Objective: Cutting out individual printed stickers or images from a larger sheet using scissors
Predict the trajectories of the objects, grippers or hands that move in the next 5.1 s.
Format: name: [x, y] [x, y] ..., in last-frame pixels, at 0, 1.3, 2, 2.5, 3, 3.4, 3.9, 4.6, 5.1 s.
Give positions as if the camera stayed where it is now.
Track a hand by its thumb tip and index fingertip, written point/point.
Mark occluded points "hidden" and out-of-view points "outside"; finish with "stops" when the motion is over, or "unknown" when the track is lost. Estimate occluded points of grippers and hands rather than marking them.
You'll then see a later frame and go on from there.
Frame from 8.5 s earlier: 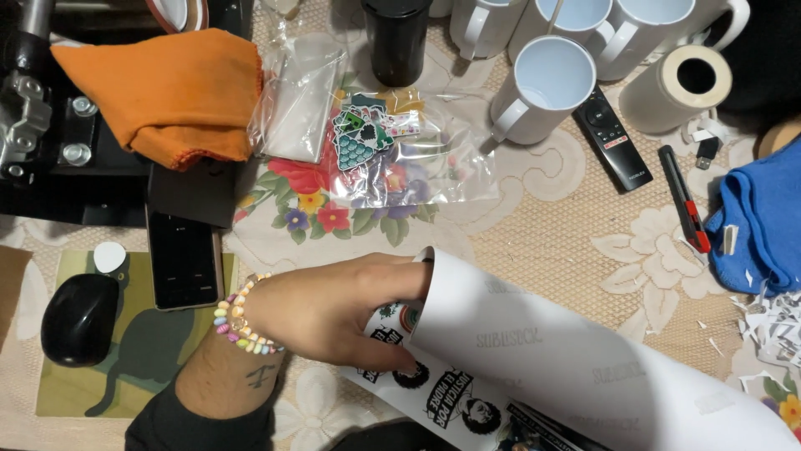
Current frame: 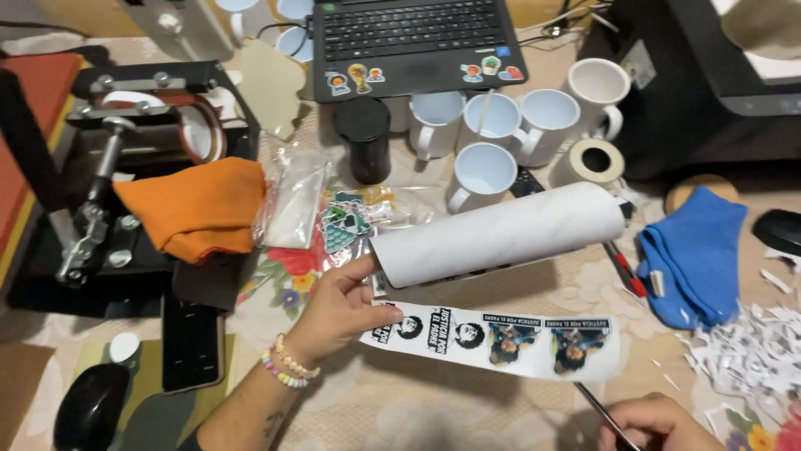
rolled white sticker sheet: [498, 236] [529, 273] stops
black-handled scissors: hidden [480, 407] [490, 426] [488, 420] [483, 419] [490, 422] [515, 386] [470, 300] [438, 296]
printed sticker strip with color portrait: [491, 341] [394, 308] [451, 315] [452, 310] [449, 311] [443, 309] [398, 267] [414, 289] [398, 317]
left hand: [404, 317]/[404, 256] [380, 390]/[395, 338] [415, 410]/[440, 349] [414, 401]/[439, 344] [412, 404]/[439, 347] [413, 407]/[439, 341] [393, 352]/[399, 298] [398, 346]/[402, 306] [406, 328]/[376, 353]

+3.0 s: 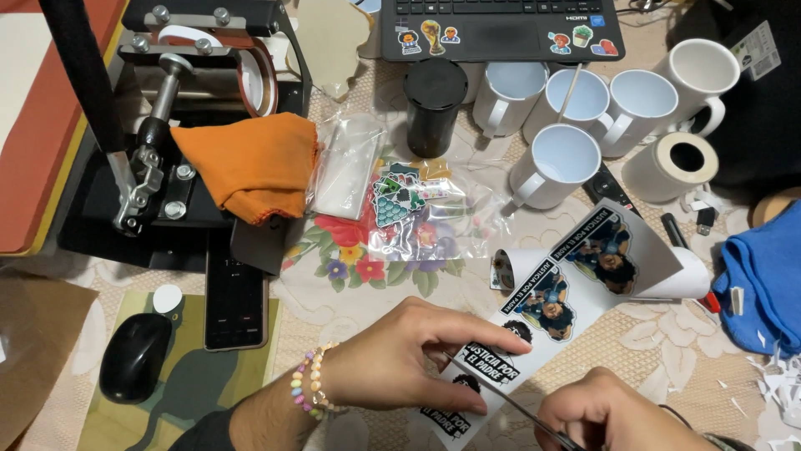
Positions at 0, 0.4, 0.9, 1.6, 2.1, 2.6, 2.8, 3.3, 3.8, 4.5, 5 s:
black-handled scissors: [538, 422] [545, 426] [566, 389] [536, 296] [508, 289] [569, 352] [557, 338] [554, 314] [566, 326] [568, 320] [572, 318]
printed sticker strip with color portrait: [536, 311] [525, 306] [459, 251] [477, 278] [460, 306] [484, 234] [500, 238] [532, 238] [540, 259] stops
black-and-white portrait sticker: hidden hidden [419, 356] hidden hidden [480, 365] stops
left hand: [487, 407]/[521, 348] [485, 409]/[518, 341] [447, 341]/[457, 285] [458, 337]/[465, 295] [467, 318]/[435, 342] [502, 249]/[516, 254] [522, 242]/[541, 277] [549, 248]/[534, 325] [561, 274]/[544, 338] stops
right hand: outside outside [540, 433]/[571, 423] [490, 321]/[511, 324] [490, 324]/[499, 313] [495, 374]/[535, 374] [494, 351]/[529, 354] [504, 332]/[528, 331] [515, 343]/[539, 344] [516, 339]/[544, 344] [520, 339]/[553, 346]

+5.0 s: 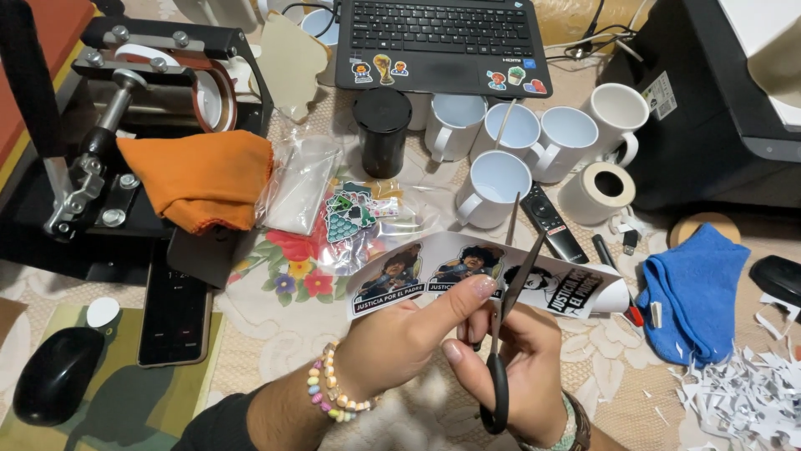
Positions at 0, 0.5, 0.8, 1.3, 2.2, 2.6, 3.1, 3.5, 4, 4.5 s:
black-handled scissors: [498, 322] [500, 320] [501, 317] [502, 330] [507, 322] [513, 326] [514, 326] [513, 321] [514, 317] [496, 351]
printed sticker strip with color portrait: [468, 268] [469, 267] [466, 264] [459, 267] [465, 266] [474, 272] [478, 274] [479, 276] [488, 275] [473, 315]
left hand: [482, 281]/[479, 338] [484, 283]/[478, 340] [476, 274]/[470, 341] [472, 282]/[480, 304] [478, 279]/[487, 295] [493, 289]/[489, 363] [498, 289]/[495, 354] [497, 291]/[489, 349] [507, 292]/[491, 348] [449, 356]/[454, 297]
right hand: [450, 342]/[482, 349] [450, 342]/[477, 346] [455, 350]/[480, 351] [467, 364]/[481, 344] [472, 362]/[492, 354] [480, 370]/[496, 362] [477, 359]/[493, 355] [467, 354]/[496, 361] [468, 350]/[487, 348] [461, 377]/[488, 384]

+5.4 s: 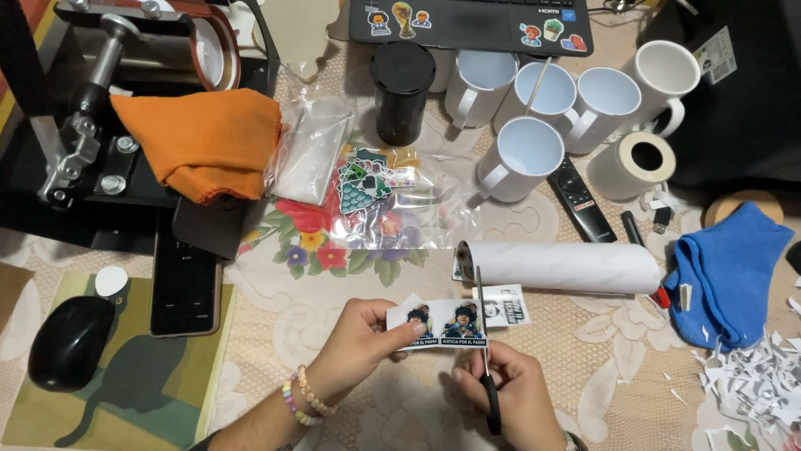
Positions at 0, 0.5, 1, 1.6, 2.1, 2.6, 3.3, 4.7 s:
black-handled scissors: [484, 353] [468, 388] [473, 359] [471, 358] [471, 355] [472, 351] [470, 339] [457, 375]
printed sticker strip with color portrait: [438, 324] [445, 310] [438, 307] [432, 304] [433, 304] [436, 303] [429, 302] [417, 301]
left hand: [424, 327]/[413, 341] [437, 314]/[436, 315] [450, 309]/[437, 322] [449, 308]/[438, 329] [449, 310]/[436, 327] [448, 309]/[436, 317] [446, 305]/[437, 312] [387, 315]/[412, 294]
right hand: [453, 374]/[480, 381] [423, 405]/[457, 404] [423, 378]/[458, 388] [422, 380]/[461, 388] [420, 380]/[463, 388] [421, 378]/[469, 388] [419, 372]/[466, 386] [439, 416]/[453, 408]

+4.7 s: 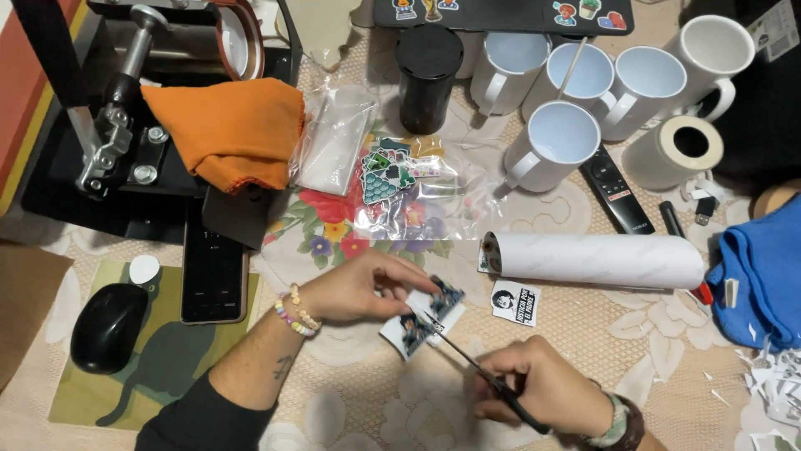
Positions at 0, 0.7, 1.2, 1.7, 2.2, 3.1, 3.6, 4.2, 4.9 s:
rolled white sticker sheet: [593, 261] [593, 261] [593, 261] [593, 261] [593, 261] [609, 272] [630, 269] [559, 271] [530, 277]
black-handled scissors: [483, 373] [523, 311] [536, 346] [513, 342] [517, 336] [527, 347] [529, 350] [643, 331] [545, 308]
printed sticker strip with color portrait: [442, 297] [427, 317] [439, 325] [463, 315] [421, 250] hidden hidden hidden hidden
black-and-white portrait sticker: [434, 326] [434, 326] [437, 355] [449, 357] hidden hidden hidden hidden hidden
black-and-white portrait sticker: [514, 303] [510, 305] [487, 349] [472, 351] [426, 277] [421, 253] stops
left hand: [411, 310]/[437, 289] [428, 324]/[433, 289] [427, 340]/[434, 310] [460, 345]/[458, 312] [422, 272]/[410, 236] [513, 273]/[514, 268] [522, 269]/[546, 269] [448, 305]/[474, 260] [442, 331]/[457, 282]
right hand: [464, 415]/[479, 407] [544, 323]/[537, 313] [500, 352]/[511, 343] [483, 347]/[494, 342] [489, 341]/[496, 327] [500, 347]/[508, 346] [501, 351]/[509, 346] [592, 322]/[611, 311] [508, 303]/[549, 281]

